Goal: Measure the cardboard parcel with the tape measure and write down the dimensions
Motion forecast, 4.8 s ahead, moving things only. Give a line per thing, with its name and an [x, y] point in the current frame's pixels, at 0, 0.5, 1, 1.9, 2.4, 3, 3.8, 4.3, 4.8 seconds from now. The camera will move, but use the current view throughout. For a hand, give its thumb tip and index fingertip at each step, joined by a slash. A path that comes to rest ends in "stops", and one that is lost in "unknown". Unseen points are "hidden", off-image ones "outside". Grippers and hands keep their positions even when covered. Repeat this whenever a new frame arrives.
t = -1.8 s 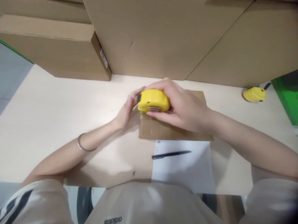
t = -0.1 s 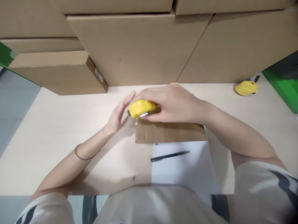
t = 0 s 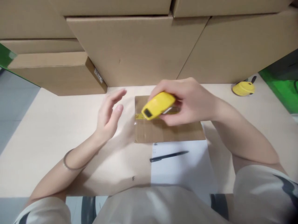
yellow tape measure: [159, 105] [193, 137] [186, 97] [181, 126] [209, 116] [266, 95] [154, 102] [171, 101] [190, 99]
cardboard parcel with yellow tape: [168, 121] [168, 121] [168, 121] [168, 121] [168, 121] [173, 108] [173, 120] [172, 117] [174, 117]
left hand: [121, 110]/[129, 95] [171, 160]/[169, 146] [176, 159]/[184, 143] [172, 153]/[180, 149] [132, 100]/[135, 97] [147, 131]/[134, 91] [145, 144]/[124, 108] [146, 143]/[132, 109] [147, 144]/[128, 107]
right hand: [161, 117]/[151, 104] [200, 143]/[188, 144] [189, 106]/[177, 96] [191, 128]/[173, 125] unknown

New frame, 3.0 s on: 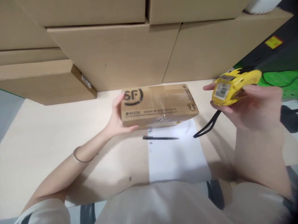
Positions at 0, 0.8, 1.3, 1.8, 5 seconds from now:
yellow tape measure: [231, 87] [139, 103] [155, 100] [171, 97] [153, 122]
cardboard parcel with yellow tape: [159, 106] [161, 117] [161, 114] [162, 115] [144, 119]
black pen: [161, 138] [161, 138] [161, 138] [161, 138] [188, 166]
left hand: [138, 131]/[121, 93] [138, 143]/[112, 110] [138, 142]/[121, 111] [140, 143]/[117, 109] [113, 110]/[115, 105]
right hand: [231, 87]/[221, 83] [138, 112]/[123, 99] unknown

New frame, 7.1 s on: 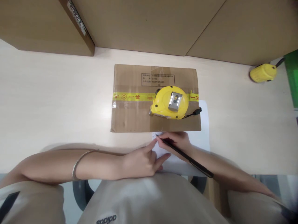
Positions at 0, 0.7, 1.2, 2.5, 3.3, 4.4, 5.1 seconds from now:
yellow tape measure: [170, 103] [170, 103] [170, 103] [170, 103] [170, 103] [140, 56] [181, 83]
black pen: [185, 156] [185, 157] [185, 158] [185, 160] [178, 148] [166, 144] [166, 144]
left hand: [163, 167]/[168, 153] [163, 167]/[168, 153] [163, 166]/[169, 152] [163, 166]/[168, 152] [115, 164]/[121, 137] [94, 75]/[127, 75] [117, 89]/[128, 79]
right hand: [158, 138]/[161, 142] [159, 137]/[160, 141] [160, 137]/[161, 142] [159, 139]/[162, 145] [197, 137]/[194, 140] [121, 89]/[131, 54] [169, 100]/[177, 82]

